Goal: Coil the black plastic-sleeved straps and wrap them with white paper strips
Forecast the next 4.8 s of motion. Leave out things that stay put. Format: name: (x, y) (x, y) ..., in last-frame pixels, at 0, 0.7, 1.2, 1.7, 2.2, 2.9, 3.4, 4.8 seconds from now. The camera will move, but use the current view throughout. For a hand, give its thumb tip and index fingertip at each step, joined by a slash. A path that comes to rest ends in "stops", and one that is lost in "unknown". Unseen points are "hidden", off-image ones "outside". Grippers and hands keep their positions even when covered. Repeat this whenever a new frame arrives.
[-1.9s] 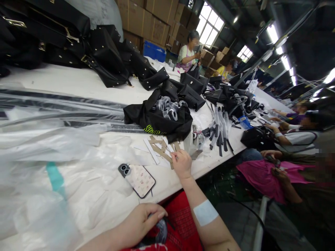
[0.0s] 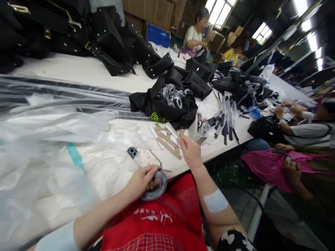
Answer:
black plastic-sleeved strap: (156, 186) (161, 195) (164, 207) (170, 204) (169, 204) (171, 202) (173, 186) (169, 154)
white paper strip: (173, 132) (169, 193) (175, 197) (182, 199) (179, 187) (178, 197) (177, 185) (172, 153)
left hand: (159, 170)/(163, 172) (170, 180)/(172, 182) (175, 189)/(175, 195) (179, 206)/(180, 205) (176, 193)/(175, 196) (182, 203)/(178, 202) (184, 178)/(180, 182) (176, 154)/(173, 151)
right hand: (179, 143)/(178, 145) (172, 194)/(177, 200) (181, 193)/(183, 195) (177, 187)/(174, 191) (183, 189)/(176, 194) (183, 196)/(178, 194) (202, 173)/(199, 160) (178, 161)/(180, 166)

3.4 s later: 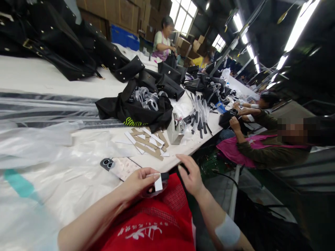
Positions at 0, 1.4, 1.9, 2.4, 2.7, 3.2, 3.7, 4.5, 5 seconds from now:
black plastic-sleeved strap: (156, 185) (150, 156) (146, 154) (141, 162) (138, 167) (147, 98) (147, 98) hidden hidden
white paper strip: (158, 183) (151, 154) (147, 151) (140, 158) (134, 162) hidden hidden hidden hidden
left hand: (163, 175)/(161, 179) (154, 153)/(152, 151) (152, 151)/(150, 149) unknown
right hand: (181, 166)/(177, 154) (156, 159)/(160, 165) (147, 162)/(147, 161) (145, 155)/(146, 157) (143, 162)/(138, 158) (161, 114)/(162, 111) (162, 115)/(158, 108) (165, 137)/(162, 129) (165, 162)/(162, 161)

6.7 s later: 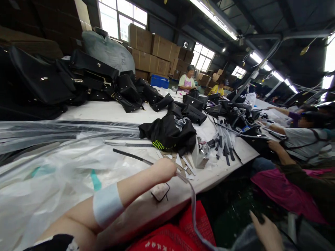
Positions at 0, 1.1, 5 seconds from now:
black plastic-sleeved strap: (192, 194) (197, 202) (221, 185)
left hand: (174, 175)/(171, 176) (194, 202)/(183, 206) (212, 165)/(213, 184)

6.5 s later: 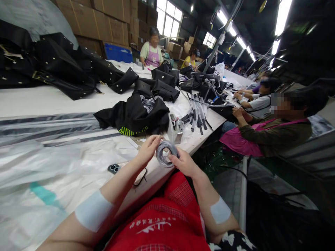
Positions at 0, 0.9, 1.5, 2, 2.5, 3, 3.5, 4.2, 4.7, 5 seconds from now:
black plastic-sleeved strap: (166, 154) (162, 195) (149, 207) (148, 205) (147, 203) (147, 206) (144, 208) (143, 216) (146, 215) (146, 215)
white paper strip: hidden hidden hidden hidden (151, 153) (150, 147) (155, 204) (155, 201) (153, 193) (152, 193)
brown-backed paper strip: hidden (150, 152) (147, 151) (149, 154) (148, 157) (151, 159) stops
left hand: (164, 137)/(168, 143) (161, 180)/(164, 173) (152, 191)/(156, 194) (150, 190)/(155, 190) (150, 190)/(155, 189) (151, 191)/(155, 191) (146, 188)/(153, 191) (149, 193)/(148, 202) (151, 199)/(148, 207) (150, 195)/(147, 204)
right hand: (167, 157)/(166, 154) (161, 190)/(161, 191) (156, 158)/(156, 155) (157, 160)/(157, 160) (158, 160)/(158, 162) (157, 156)/(157, 155) (166, 200)/(175, 206) (155, 199)/(160, 198) (152, 189)/(152, 196) (153, 193)/(151, 197)

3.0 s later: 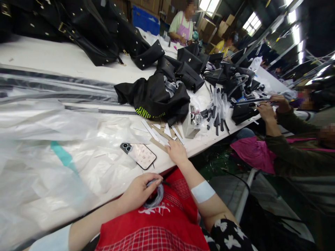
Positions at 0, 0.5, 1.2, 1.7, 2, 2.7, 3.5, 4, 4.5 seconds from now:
black plastic-sleeved strap: (154, 195) (151, 196) (150, 204) (152, 204) (152, 204) (154, 201) (159, 182) (168, 170) hidden
white paper strip: (163, 135) (164, 198) (164, 194) (162, 185) (161, 184) (162, 185) (165, 173) (168, 167) hidden
left hand: (160, 182)/(163, 182) (156, 177)/(160, 180) (159, 184)/(156, 191) (160, 191)/(156, 197) (159, 186)/(154, 193) (161, 194)/(154, 189) (168, 178)/(168, 173) (172, 167)/(170, 163) unknown
right hand: (168, 146)/(168, 145) (176, 197)/(184, 206) (165, 192)/(168, 191) (161, 179)/(159, 185) (163, 185)/(159, 187) (160, 192)/(159, 189) (170, 185)/(164, 172) (202, 126)/(200, 127) (198, 133)/(196, 137)

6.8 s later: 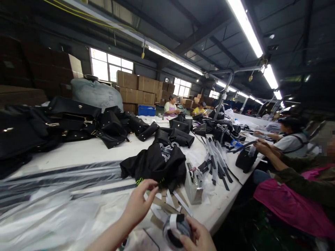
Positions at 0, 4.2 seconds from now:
left hand: (158, 189)/(158, 186) (128, 165)/(127, 168)

